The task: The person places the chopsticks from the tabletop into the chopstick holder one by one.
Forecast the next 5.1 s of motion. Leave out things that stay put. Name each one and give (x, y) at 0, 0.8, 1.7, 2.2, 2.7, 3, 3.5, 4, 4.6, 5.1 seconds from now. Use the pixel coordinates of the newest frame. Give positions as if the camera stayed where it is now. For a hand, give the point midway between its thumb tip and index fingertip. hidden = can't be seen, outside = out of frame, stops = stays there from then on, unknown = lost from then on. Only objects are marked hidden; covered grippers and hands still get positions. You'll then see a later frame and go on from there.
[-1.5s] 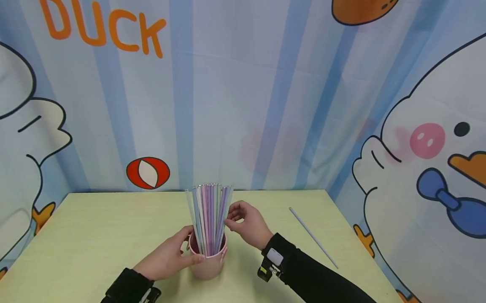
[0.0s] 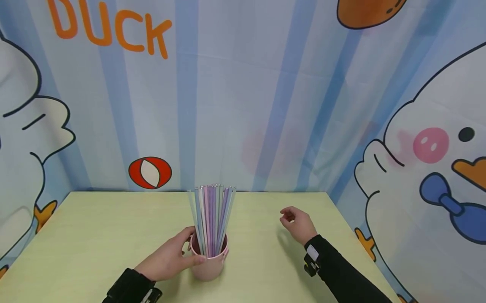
light blue straw-like chopstick: (314, 239) (313, 237) (300, 241) (284, 245) (268, 232) (258, 217) (245, 202) (240, 194) (231, 212) (227, 225)
right hand: (277, 211) (298, 221) (287, 228) (273, 229) (258, 212) (253, 198) (250, 178) (244, 179) (236, 194) (231, 209)

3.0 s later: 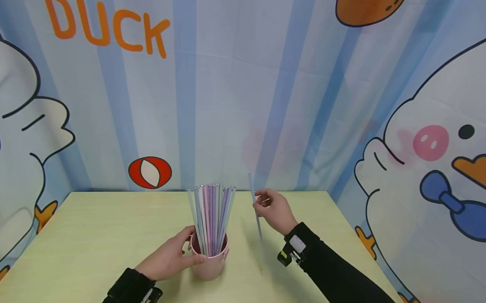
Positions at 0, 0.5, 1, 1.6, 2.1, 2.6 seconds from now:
light blue straw-like chopstick: (257, 216) (245, 201) (240, 193) (230, 211) (227, 224) (227, 226)
right hand: (253, 197) (249, 177) (244, 178) (236, 194) (231, 209) (230, 213)

